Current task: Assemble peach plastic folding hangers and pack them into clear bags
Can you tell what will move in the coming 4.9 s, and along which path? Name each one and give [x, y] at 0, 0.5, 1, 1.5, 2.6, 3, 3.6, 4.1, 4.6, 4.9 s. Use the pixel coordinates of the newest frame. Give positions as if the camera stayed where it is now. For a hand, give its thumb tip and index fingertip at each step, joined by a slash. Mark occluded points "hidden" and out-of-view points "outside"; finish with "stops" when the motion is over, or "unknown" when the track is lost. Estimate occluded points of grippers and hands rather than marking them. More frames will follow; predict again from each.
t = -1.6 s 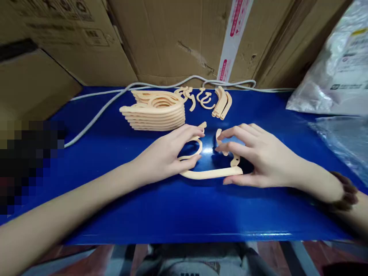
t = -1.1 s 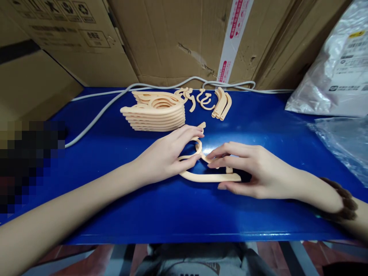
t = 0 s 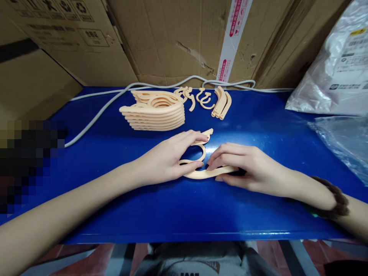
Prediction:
peach folding hanger: [200, 163] [200, 160] [199, 157] [207, 158] [205, 148] [205, 147] [143, 87] [151, 97] stops
left hand: [202, 162]/[210, 143] [203, 163]/[211, 144] [192, 154]/[209, 145] [190, 159]/[210, 141] [203, 169]/[207, 129] [199, 164]/[208, 128] [143, 111]/[141, 64] [148, 112]/[151, 73] stops
right hand: [219, 175]/[211, 176] [219, 169]/[214, 170] [222, 159]/[216, 160] [221, 155]/[211, 141] [224, 142]/[239, 154] [228, 136]/[237, 156] [217, 163]/[208, 153] stops

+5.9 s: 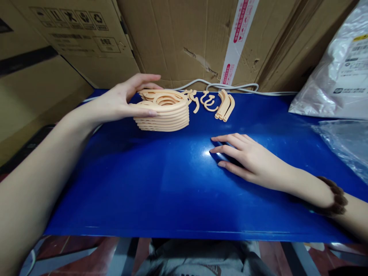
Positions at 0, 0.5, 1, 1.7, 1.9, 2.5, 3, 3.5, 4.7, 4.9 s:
peach curved hanger arm: [228, 105] [228, 105] [228, 105] [228, 105] [228, 105] [228, 105] [228, 105] [227, 105] [254, 126] [244, 147]
peach curved hanger arm: [232, 107] [232, 107] [232, 107] [232, 107] [232, 107] [232, 107] [232, 107] [231, 106] [259, 127] [249, 147]
left hand: [157, 113]/[160, 77] [158, 113]/[160, 78] [161, 110]/[160, 78] [173, 107]/[166, 70] [207, 156]/[221, 134] [209, 168]/[212, 144] stops
right hand: [220, 163]/[211, 153] [220, 163]/[211, 153] [220, 163]/[210, 154] [220, 163]/[210, 154] [220, 164]/[211, 153] [220, 162]/[211, 153] [225, 131]/[219, 122] [226, 99]/[235, 91] [248, 123]/[252, 108] [240, 142]/[236, 124]

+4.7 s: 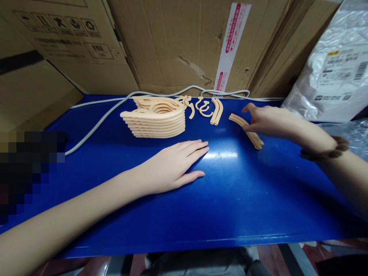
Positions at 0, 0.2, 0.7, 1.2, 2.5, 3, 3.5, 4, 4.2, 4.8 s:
peach hanger hook: [205, 110] [205, 110] [205, 110] [204, 109] [219, 124] stops
peach curved hanger arm: [247, 130] [238, 152] [211, 167] [210, 167] [219, 170] [216, 170] [196, 165] [192, 166] [188, 163] [192, 152]
peach curved hanger arm: [252, 131] [244, 151] [223, 165] stops
right hand: [241, 127]/[244, 113] [234, 147]/[230, 128] [214, 129]/[208, 117] [208, 100]/[206, 102] [215, 128]/[214, 128] [216, 130]/[209, 124] [216, 128]/[211, 131] [215, 129]/[207, 130] [215, 127]/[208, 129] [214, 129]/[211, 121]

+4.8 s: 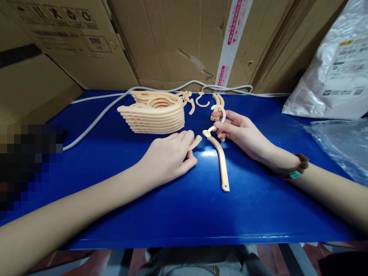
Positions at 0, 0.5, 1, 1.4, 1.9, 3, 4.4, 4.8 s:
peach curved hanger arm: [190, 147] [193, 146] [192, 146] [193, 145] [198, 142] [201, 146] [201, 150] [200, 150]
left hand: [188, 150]/[187, 149] [192, 148]/[184, 146] [194, 148]/[185, 153] [192, 147]/[186, 151] [195, 147]/[191, 147] [200, 150]/[196, 150] [203, 151]/[190, 154] [201, 152]/[188, 155]
right hand: [214, 124]/[211, 116] [214, 125]/[212, 115] [213, 126]/[213, 110] [214, 126]/[214, 110] [215, 125]/[213, 110] [213, 130]/[211, 115] stops

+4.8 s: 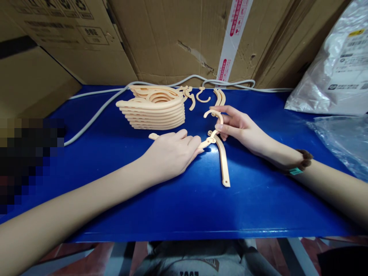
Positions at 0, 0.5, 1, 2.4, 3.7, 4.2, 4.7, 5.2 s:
peach hanger hook: [219, 123] [219, 123] [218, 124] [215, 130] [216, 135] [219, 121] stops
peach curved hanger arm: [201, 146] [201, 146] [201, 145] [194, 152] [195, 156] [190, 150] [189, 144] [199, 141]
left hand: [202, 148]/[189, 150] [202, 147]/[189, 150] [200, 147]/[188, 151] [206, 152]/[201, 153] [209, 163]/[199, 161] [201, 151]/[195, 149] [198, 146]/[186, 151] [203, 144]/[195, 149]
right hand: [213, 127]/[209, 110] [213, 128]/[209, 111] [212, 130]/[211, 113] [210, 141]/[205, 118] [216, 140]/[199, 120] [216, 126]/[209, 109] stops

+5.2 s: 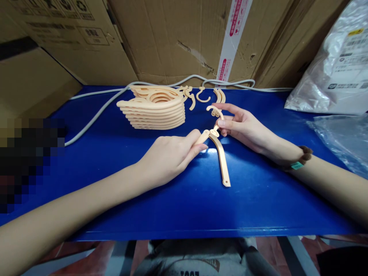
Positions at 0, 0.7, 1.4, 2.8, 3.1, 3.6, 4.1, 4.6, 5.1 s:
peach hanger hook: [220, 120] [220, 119] [220, 122] [219, 128] [219, 128] [209, 127] [198, 124] [203, 122] [204, 123]
peach curved hanger arm: [199, 140] [202, 141] [202, 142] [200, 150] [199, 150] [195, 151] [181, 159] stops
peach curved hanger arm: [223, 157] [223, 157] [223, 157] [223, 157] [223, 157] [223, 157] [223, 146] [212, 156] [214, 157]
left hand: [203, 144]/[195, 148] [205, 146]/[198, 147] [204, 146]/[195, 145] [203, 152]/[200, 145] [203, 151]/[200, 145] [208, 150]/[206, 150] [205, 142]/[203, 143] [203, 140]/[207, 141] [207, 143]/[208, 141]
right hand: [216, 124]/[210, 106] [216, 127]/[214, 114] [213, 127]/[216, 116] [212, 134]/[202, 114] [212, 135]/[201, 116] [207, 141]/[209, 112] [226, 147]/[220, 146] [215, 153]/[213, 155] [216, 152]/[216, 158]

